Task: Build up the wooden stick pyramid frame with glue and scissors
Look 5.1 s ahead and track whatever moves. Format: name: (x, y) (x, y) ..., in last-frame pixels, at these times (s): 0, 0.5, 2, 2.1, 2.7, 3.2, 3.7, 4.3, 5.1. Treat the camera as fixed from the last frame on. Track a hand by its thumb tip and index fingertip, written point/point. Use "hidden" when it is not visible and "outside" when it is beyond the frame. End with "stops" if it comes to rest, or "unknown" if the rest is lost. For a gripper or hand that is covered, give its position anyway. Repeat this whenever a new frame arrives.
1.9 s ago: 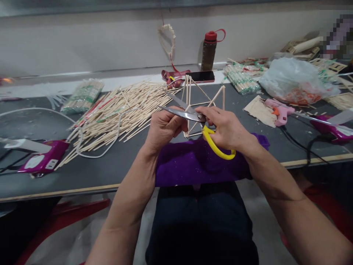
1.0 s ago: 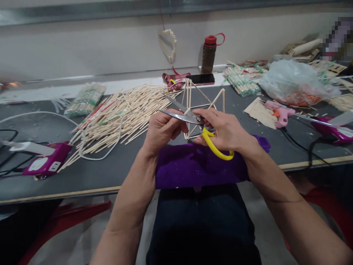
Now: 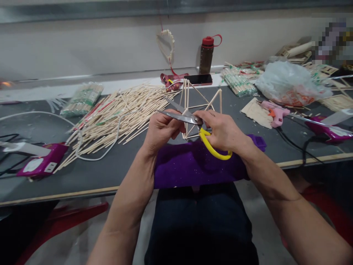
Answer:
scissors with yellow and red handles: (197, 121) (195, 120) (198, 122) (197, 121) (198, 120) (198, 122) (196, 124) (234, 92) (240, 104)
left hand: (186, 119)/(183, 125) (184, 118)/(181, 121) (188, 119)/(184, 127) (189, 119)/(183, 125) (188, 117)/(183, 123) (188, 121)/(183, 127) (187, 119)/(185, 126) (182, 116)/(186, 118) (184, 116)/(187, 117)
right hand: (204, 133)/(193, 117) (191, 139)/(191, 113) (202, 133)/(192, 116) (200, 133)/(192, 115) (191, 142)/(191, 114) (191, 143)/(190, 114) (202, 134)/(190, 117) (212, 110)/(211, 94) (233, 109)/(238, 102)

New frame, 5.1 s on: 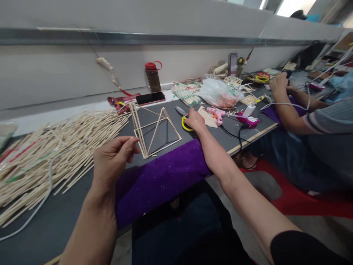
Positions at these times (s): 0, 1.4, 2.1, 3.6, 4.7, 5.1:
pink hot glue gun: (217, 114) (218, 112) (219, 114) (219, 114) (227, 88) (191, 89)
single wooden stick: (132, 141) (137, 141) (137, 141) (142, 142) (140, 142) (127, 138)
left hand: (136, 141)/(139, 140) (140, 141)/(143, 141) (141, 142)/(143, 142) (144, 143)/(146, 144) (143, 142)/(146, 144) (130, 140)/(136, 137)
right hand: (188, 120)/(190, 114) (217, 115)/(224, 116) (195, 121)/(198, 120) (199, 112)/(196, 108) (226, 102)/(226, 98) (185, 116)/(178, 108)

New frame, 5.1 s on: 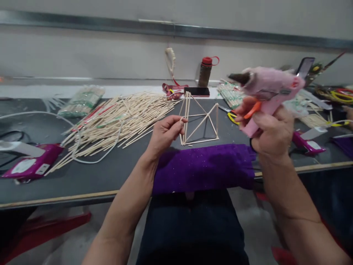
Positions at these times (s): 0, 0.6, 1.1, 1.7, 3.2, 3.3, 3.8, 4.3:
pink hot glue gun: (269, 88) (231, 99) (223, 104) (225, 105) (219, 108) (219, 108) (220, 109) (249, 73)
single wooden stick: (180, 121) (175, 115) (169, 123) (173, 130) (178, 132) stops
left hand: (183, 123)/(187, 122) (179, 119)/(183, 113) (169, 114)/(173, 114) (176, 115)/(180, 115) (181, 118)/(188, 122) (181, 118)/(188, 121) (181, 118)/(188, 122) (180, 117)/(186, 120)
right hand: (249, 115)/(243, 105) (219, 120)/(217, 117) (216, 119)/(213, 119) (217, 120)/(215, 123) (212, 122)/(213, 128) (212, 123)/(212, 129) (212, 123)/(212, 127) (236, 90)/(235, 91)

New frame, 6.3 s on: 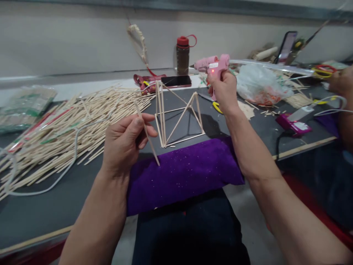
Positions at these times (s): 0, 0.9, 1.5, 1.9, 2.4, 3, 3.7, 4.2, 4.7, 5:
pink hot glue gun: (215, 68) (238, 106) (238, 108) (239, 108) (240, 108) hidden hidden (234, 107) stops
single wooden stick: (147, 132) (147, 134) (147, 135) (147, 135) (148, 135) (161, 101) (170, 110) (167, 119) stops
left hand: (145, 115)/(154, 119) (145, 115)/(152, 118) (145, 114)/(153, 118) (144, 115)/(152, 117) (142, 115)/(153, 119) (169, 81)/(172, 90) (176, 116)/(178, 122) (174, 120)/(172, 129) (173, 119)/(172, 129) (172, 117)/(171, 129)
right hand: (212, 69)/(214, 77) (233, 104)/(232, 106) (238, 120)/(240, 116) (238, 120)/(241, 116) (239, 121)/(241, 119) (176, 69)/(178, 77) (165, 72)/(176, 81) (166, 79)/(167, 85) (161, 81)/(166, 92) (160, 81)/(164, 92)

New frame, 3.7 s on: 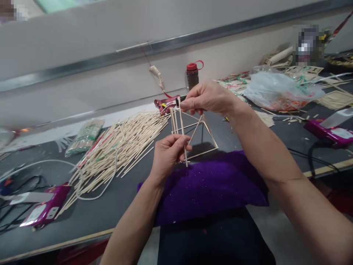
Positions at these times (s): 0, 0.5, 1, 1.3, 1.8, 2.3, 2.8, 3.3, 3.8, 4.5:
right hand: (177, 105)/(186, 108) (179, 103)/(180, 107) (175, 106)/(179, 114) (175, 106)/(178, 114) (172, 107)/(179, 115) stops

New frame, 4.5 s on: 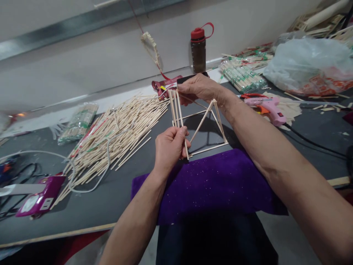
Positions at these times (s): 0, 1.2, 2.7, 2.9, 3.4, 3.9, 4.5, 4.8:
left hand: (187, 126)/(188, 137) (187, 126)/(189, 137) (189, 149)/(186, 148) (189, 150)/(186, 150) stops

